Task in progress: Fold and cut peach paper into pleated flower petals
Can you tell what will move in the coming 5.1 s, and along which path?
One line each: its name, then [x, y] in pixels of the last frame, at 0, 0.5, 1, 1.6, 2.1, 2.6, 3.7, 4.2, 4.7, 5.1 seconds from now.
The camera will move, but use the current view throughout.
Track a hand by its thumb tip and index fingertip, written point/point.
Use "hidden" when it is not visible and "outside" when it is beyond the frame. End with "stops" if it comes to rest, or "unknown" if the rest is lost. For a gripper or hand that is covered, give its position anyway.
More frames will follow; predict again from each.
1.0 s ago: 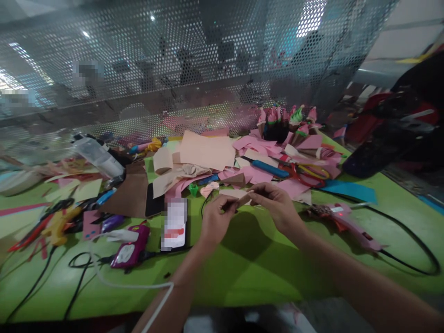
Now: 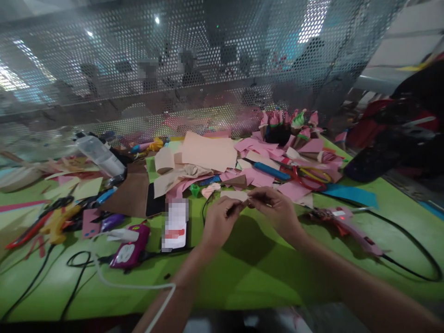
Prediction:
small pleated peach paper petal: [245, 202] [246, 202] [247, 203] [246, 203] [244, 203] [238, 198] [237, 199] [237, 199] [235, 203] [235, 203]
left hand: [241, 207]/[244, 208] [243, 206]/[245, 206] [241, 207]/[247, 208] [241, 205]/[245, 208] [239, 204]/[243, 202] [228, 192]/[230, 201] [243, 202]/[242, 204] [246, 202]/[241, 208] [241, 206]/[238, 207] [242, 206]/[242, 206]
right hand: [250, 200]/[249, 197] [250, 200]/[250, 200] [249, 199]/[250, 199] [247, 201]/[247, 200] [248, 204]/[250, 204] [250, 202]/[250, 203] [248, 201]/[251, 204] [246, 202]/[249, 202] [243, 207]/[242, 207] [245, 204]/[244, 206]

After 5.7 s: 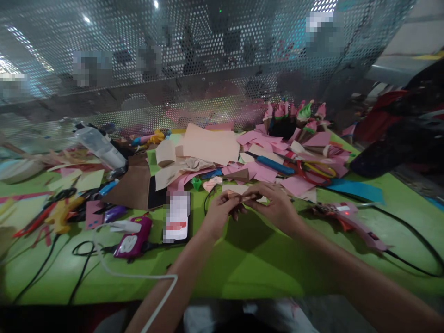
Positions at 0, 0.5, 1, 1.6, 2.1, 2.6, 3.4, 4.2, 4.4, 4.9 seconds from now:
small pleated peach paper petal: [240, 197] [242, 196] [244, 196] [245, 198] [247, 197] [246, 197] [247, 195] [249, 195] [248, 196] [247, 199]
right hand: [245, 200]/[243, 198] [246, 198]/[245, 199] [248, 195]/[250, 202] [246, 199]/[245, 199] [249, 195]/[245, 191] [251, 198]/[248, 193] [252, 193]/[250, 194] [254, 194]/[254, 199] [253, 194]/[250, 189] [252, 199]/[252, 197]

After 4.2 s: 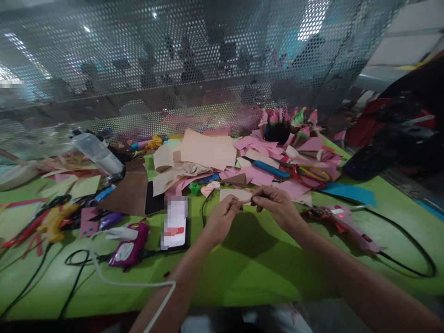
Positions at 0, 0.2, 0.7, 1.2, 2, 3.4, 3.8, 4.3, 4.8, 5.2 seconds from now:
small pleated peach paper petal: [247, 200] [245, 200] [245, 203] [244, 205] [235, 199] [234, 202] [235, 201] [236, 202] [235, 214] [235, 214]
right hand: [252, 198]/[251, 203] [250, 199]/[247, 194] [249, 203]/[249, 201] [245, 205]/[247, 205] [246, 203]/[246, 204] [247, 206]/[247, 209] [246, 204]/[246, 205] [248, 203]/[248, 203] [256, 214]/[247, 215] [259, 215]/[249, 217]

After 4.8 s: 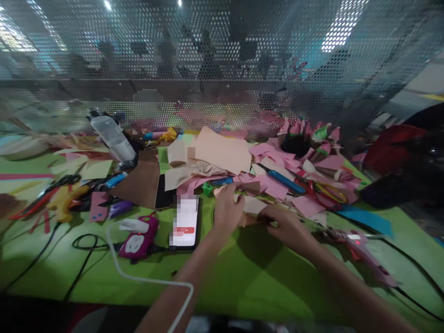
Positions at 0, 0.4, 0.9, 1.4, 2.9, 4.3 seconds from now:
small brown paper piece: [250, 187] [250, 187] [255, 182] [252, 190] [251, 207] [245, 214]
crumpled beige paper sheet: [193, 173] [193, 173] [193, 173] [193, 173] [193, 173] [235, 184]
left hand: [240, 196]/[244, 187] [245, 189]/[248, 180] [252, 191]/[251, 187] [252, 202]/[250, 194] [251, 212]/[244, 210] [236, 193]/[232, 158]
right hand: [269, 224]/[260, 223] [272, 225]/[261, 225] [274, 227]/[261, 225] [267, 214]/[265, 208] [241, 192]/[235, 190] [233, 174]/[230, 174]

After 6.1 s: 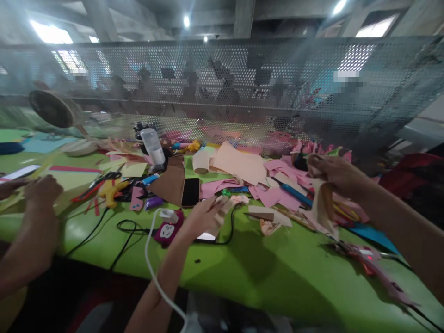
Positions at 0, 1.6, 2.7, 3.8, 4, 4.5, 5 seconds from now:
crumpled beige paper sheet: [221, 212] [270, 241] [220, 178] stops
torn beige paper scrap: [323, 203] [300, 165] hidden hidden hidden [278, 181] [267, 181]
left hand: [224, 201]/[227, 206] [279, 230]/[276, 237] [254, 208]/[264, 201] [273, 208]/[295, 205] [255, 200]/[274, 194] [261, 199]/[260, 196] [251, 218]/[257, 206]
right hand: [300, 156]/[312, 168] [294, 148]/[294, 163] [239, 224]/[227, 205] [276, 216]/[268, 194] [267, 232]/[262, 208] [282, 182]/[274, 182] [270, 180]/[261, 178]

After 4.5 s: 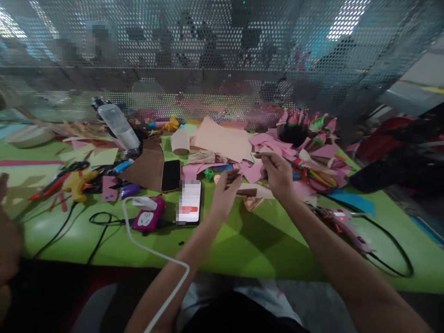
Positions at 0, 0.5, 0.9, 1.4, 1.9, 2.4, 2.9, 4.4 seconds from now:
small brown paper piece: [247, 192] [246, 192] [248, 193] [236, 180] [233, 179] [229, 179] [233, 179] [236, 181]
torn beige paper scrap: [259, 156] [250, 158] [255, 159] [249, 178] [249, 179] [251, 173] [244, 175] [247, 179]
left hand: [241, 178]/[241, 174] [235, 196]/[240, 185] [241, 195]/[244, 193] [242, 187]/[238, 181] [241, 187]/[238, 173] [234, 185]/[234, 175] [243, 185]/[239, 174] [243, 188]/[238, 175]
right hand: [262, 157]/[255, 158] [252, 157]/[243, 156] [257, 165]/[252, 157] [254, 179]/[249, 172] [251, 178]/[246, 173] [247, 176]/[245, 168] [243, 183]/[240, 171] [244, 181]/[245, 172]

